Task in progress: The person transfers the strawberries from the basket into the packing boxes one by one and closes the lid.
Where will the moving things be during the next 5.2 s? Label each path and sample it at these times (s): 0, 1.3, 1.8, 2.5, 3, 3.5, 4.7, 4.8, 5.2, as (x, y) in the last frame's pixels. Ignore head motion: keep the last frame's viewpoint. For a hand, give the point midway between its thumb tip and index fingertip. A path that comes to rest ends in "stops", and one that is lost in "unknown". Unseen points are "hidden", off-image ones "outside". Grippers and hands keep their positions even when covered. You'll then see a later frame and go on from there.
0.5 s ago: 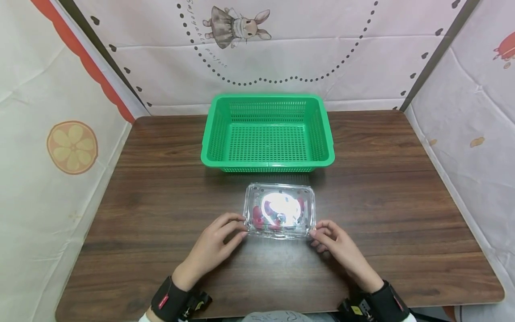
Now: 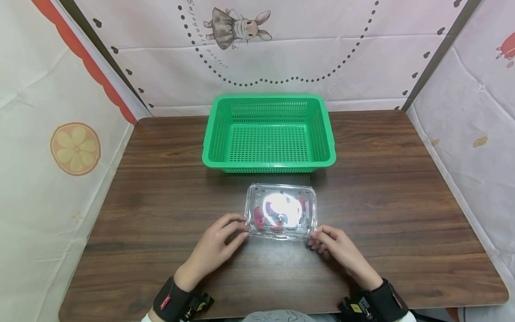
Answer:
clear plastic clamshell box of strawberries: (281, 212) (280, 212) (280, 213) (281, 212) (281, 212) (281, 213) (294, 212) (298, 212) (301, 211)
left hand: (238, 233) (238, 204) (238, 204) (239, 204) (238, 204) (239, 204) (246, 215) (249, 212) (253, 206)
right hand: (301, 234) (301, 234) (302, 236) (303, 237) (308, 222) (304, 207) (319, 215) (321, 216) (323, 222)

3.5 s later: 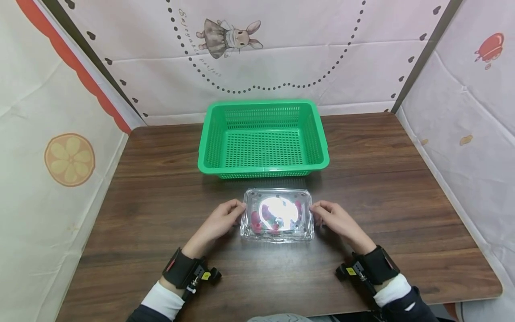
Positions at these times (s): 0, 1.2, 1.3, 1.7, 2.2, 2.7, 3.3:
clear plastic clamshell box of strawberries: (278, 216) (290, 214) (294, 215) (296, 213) (296, 213) (296, 214) hidden
left hand: (235, 209) (243, 219) (246, 216) (249, 210) (249, 211) (253, 197) unknown
right hand: (300, 209) (315, 216) (317, 218) (319, 223) stops

